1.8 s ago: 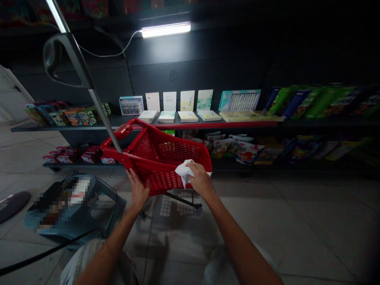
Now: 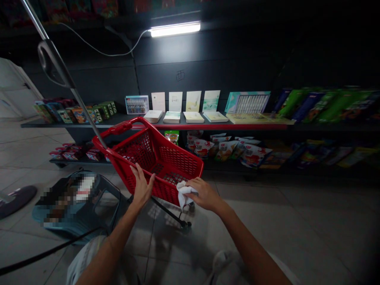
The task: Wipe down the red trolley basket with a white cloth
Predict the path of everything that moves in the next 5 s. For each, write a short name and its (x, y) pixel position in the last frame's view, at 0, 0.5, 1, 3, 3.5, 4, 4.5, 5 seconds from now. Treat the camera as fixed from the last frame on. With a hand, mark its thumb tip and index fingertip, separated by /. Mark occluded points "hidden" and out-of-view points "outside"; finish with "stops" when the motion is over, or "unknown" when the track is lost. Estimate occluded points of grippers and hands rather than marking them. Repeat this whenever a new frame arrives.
red shopping trolley: (154, 164) (152, 167) (149, 166) (157, 168) (159, 167) (160, 168) (164, 169) (169, 174)
white cloth: (185, 194) (182, 201) (185, 183) (193, 186) (166, 200) (172, 198) (189, 180) (192, 171)
left hand: (154, 175)/(137, 163) (153, 178)/(132, 166) (150, 179)/(131, 166) (146, 180)/(140, 166) (145, 180)/(141, 166) (145, 181)/(141, 164) (143, 181)/(142, 163) (146, 185)/(147, 166)
right hand: (187, 193)/(185, 189) (183, 197)/(181, 196) (188, 184)/(186, 180) (197, 189)/(192, 186) (175, 208)/(166, 202) (178, 203)/(170, 199) (195, 187)/(189, 182) (196, 179)/(191, 172)

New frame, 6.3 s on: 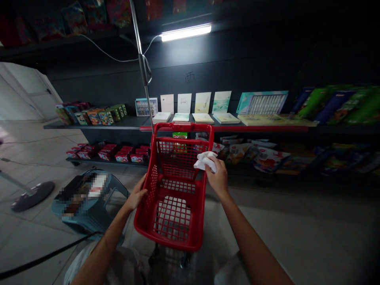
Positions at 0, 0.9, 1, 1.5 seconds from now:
red shopping trolley: (176, 187) (177, 179) stops
white cloth: (205, 162) (198, 181) (199, 183) (204, 202)
left hand: (146, 193)/(149, 173) (153, 187)/(155, 169) (155, 187)/(157, 169) (158, 187)/(160, 169)
right hand: (207, 164)/(207, 158) (200, 185)/(197, 180) (202, 188)/(198, 184) (206, 208)/(203, 204)

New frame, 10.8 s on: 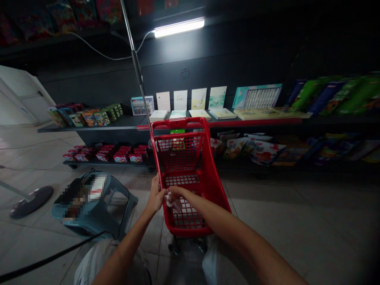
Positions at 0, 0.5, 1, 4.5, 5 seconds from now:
white cloth: (168, 175) (167, 173) (164, 170) hidden (194, 166)
left hand: (165, 190)/(164, 174) (165, 192)/(162, 170) (164, 193)/(162, 172) (159, 192)/(161, 173) (157, 191)/(159, 172)

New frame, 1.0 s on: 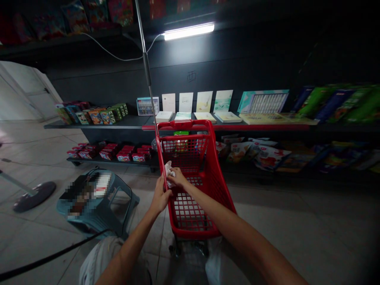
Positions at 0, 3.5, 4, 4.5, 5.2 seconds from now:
red shopping trolley: (192, 179) (190, 179) (188, 181) (184, 177) (181, 169)
white cloth: (169, 171) hidden (200, 168) (194, 220) (183, 211)
left hand: (169, 193)/(168, 172) (165, 192)/(167, 174) (163, 191)/(165, 172) (158, 187)/(159, 170) (156, 180)/(157, 163)

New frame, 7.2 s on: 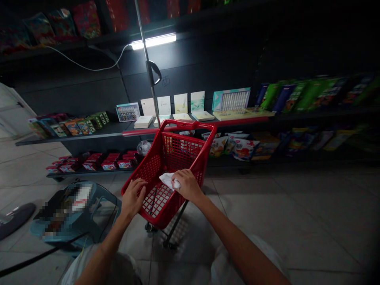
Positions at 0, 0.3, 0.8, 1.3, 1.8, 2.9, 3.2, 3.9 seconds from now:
red shopping trolley: (169, 172) (176, 168) (183, 165) (187, 164) (184, 166) (181, 164) (181, 164) (184, 161)
white cloth: (169, 180) (168, 180) (187, 165) (184, 166) (194, 157) (190, 157) (188, 158) (163, 166)
left hand: (145, 187)/(149, 184) (164, 204)/(161, 208) (159, 196)/(155, 201) (152, 189)/(151, 193) (145, 184)/(145, 187) (145, 184)/(143, 183) (144, 184)/(142, 184) (145, 184)/(143, 179)
right hand: (174, 182)/(173, 182) (172, 184)/(172, 180) (190, 169)/(189, 166) (187, 170)/(186, 167) (198, 161)/(198, 157) (192, 162)/(193, 157) (188, 163)/(192, 158) (170, 173)/(161, 167)

